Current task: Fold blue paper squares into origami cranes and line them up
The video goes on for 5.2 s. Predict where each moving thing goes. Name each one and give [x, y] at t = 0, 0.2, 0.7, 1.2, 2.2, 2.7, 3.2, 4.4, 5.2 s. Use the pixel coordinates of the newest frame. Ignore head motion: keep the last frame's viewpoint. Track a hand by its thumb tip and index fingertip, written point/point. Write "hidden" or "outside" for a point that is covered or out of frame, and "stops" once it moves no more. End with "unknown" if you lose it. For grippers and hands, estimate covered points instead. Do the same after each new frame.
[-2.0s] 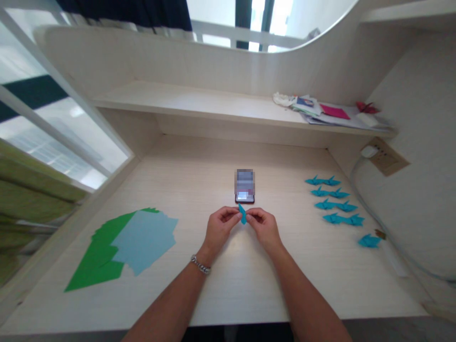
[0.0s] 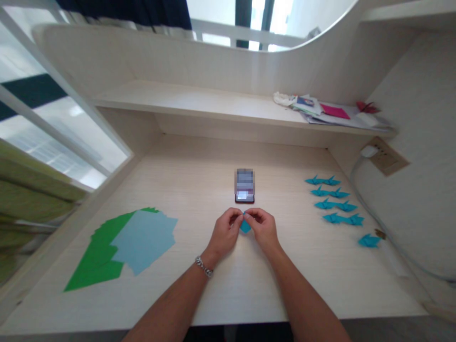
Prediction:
partly folded blue origami paper: [245, 225] [245, 225] [244, 227] [245, 228] [245, 220] [246, 223] [248, 226] [241, 219] [242, 210]
left hand: [244, 217]/[244, 218] [244, 217]/[244, 216] [243, 218]/[240, 216] [245, 220]/[242, 217] [248, 224]/[244, 217] [251, 229]/[249, 229] [251, 229]/[247, 233] [243, 218]/[243, 217] [244, 217]/[241, 207]

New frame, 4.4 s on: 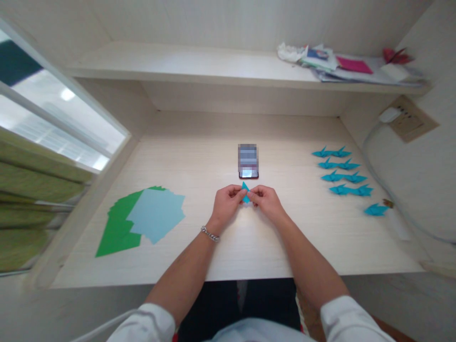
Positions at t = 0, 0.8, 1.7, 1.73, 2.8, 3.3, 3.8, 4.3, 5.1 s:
left hand: [247, 192]/[246, 191] [247, 191]/[244, 182] [246, 192]/[243, 189] [246, 193]/[243, 189] [243, 193]/[246, 190] [247, 195]/[243, 188] [243, 190]/[237, 182] [246, 191]/[237, 180] [245, 193]/[244, 198]
right hand: [247, 194]/[248, 197] [250, 190]/[249, 181] [249, 191]/[251, 188] [249, 192]/[252, 188] [249, 195]/[250, 190] [247, 195]/[251, 191] [242, 202]/[248, 191] [245, 193]/[248, 196] [249, 189]/[250, 190]

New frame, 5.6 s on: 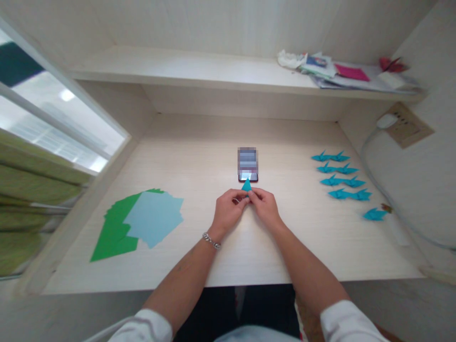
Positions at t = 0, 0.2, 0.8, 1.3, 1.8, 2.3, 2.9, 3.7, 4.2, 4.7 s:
partly folded blue origami paper: [247, 187] [247, 192] stops
left hand: [248, 199]/[248, 195] [245, 195]/[243, 189] [244, 199]/[246, 195] [246, 199]/[240, 193] [247, 198]/[240, 191] [247, 197]/[240, 185] [241, 192]/[236, 184] [243, 192]/[245, 190] [248, 196]/[247, 188] [246, 196]/[245, 191]
right hand: [248, 193]/[244, 191] [249, 193]/[246, 190] [251, 192]/[250, 194] [248, 198]/[252, 194] [249, 195]/[254, 191] [246, 201]/[250, 190] stops

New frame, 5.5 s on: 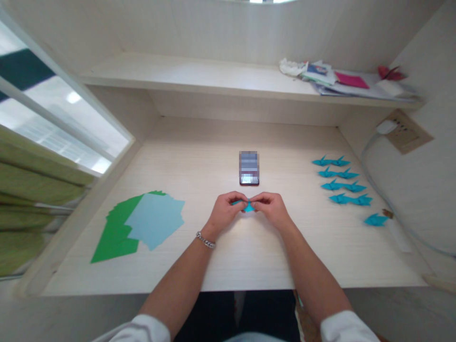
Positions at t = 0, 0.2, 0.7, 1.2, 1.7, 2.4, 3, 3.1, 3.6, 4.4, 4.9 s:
left hand: [247, 204]/[248, 202] [247, 204]/[248, 203] [247, 205]/[248, 203] [248, 205]/[248, 202] [247, 203]/[249, 200] [248, 205]/[244, 199] [246, 205]/[247, 196] [246, 203]/[247, 196] [242, 195]/[239, 191] [245, 199]/[245, 193] [247, 205]/[248, 203]
right hand: [252, 205]/[250, 201] [252, 205]/[249, 199] [251, 205]/[249, 201] [251, 203]/[250, 200] [251, 204]/[250, 201] [250, 205]/[251, 201] [253, 204]/[254, 198] [254, 203]/[254, 196] [260, 195]/[256, 192] [250, 201]/[248, 199] [249, 205]/[247, 202]

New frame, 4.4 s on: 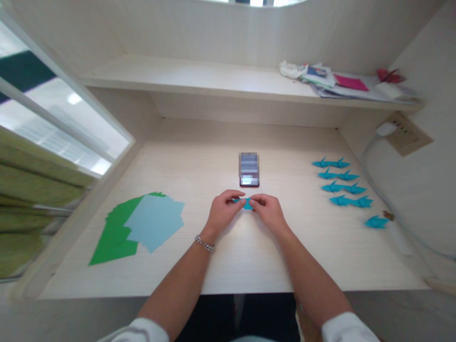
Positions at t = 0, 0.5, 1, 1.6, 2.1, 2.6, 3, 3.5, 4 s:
left hand: [245, 201]/[245, 195] [247, 207]/[247, 204] [245, 207]/[246, 205] [248, 207]/[247, 204] [248, 207]/[246, 202] [247, 205]/[246, 203] [246, 208]/[244, 202] [245, 201]/[243, 192] [252, 208]/[250, 201]

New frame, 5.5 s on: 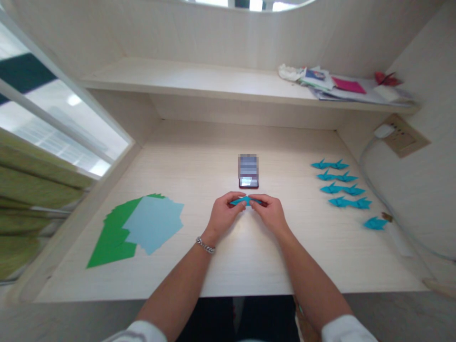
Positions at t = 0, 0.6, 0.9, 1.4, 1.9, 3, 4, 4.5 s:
partly folded blue origami paper: [246, 200] [246, 206] [248, 211] [250, 211] [248, 210] [246, 210] [249, 202] [248, 208]
left hand: [246, 204]/[246, 196] [248, 206]/[247, 204] [247, 209]/[247, 207] [246, 209]/[248, 208] [246, 209]/[247, 206] [244, 207]/[244, 201] [242, 201]/[240, 194] [247, 207]/[247, 205]
right hand: [252, 202]/[249, 198] [250, 206]/[249, 203] [250, 210]/[249, 207] [250, 206]/[249, 206] [250, 207]/[249, 204] [251, 205]/[250, 202] [250, 201]/[249, 199] [249, 207]/[248, 205]

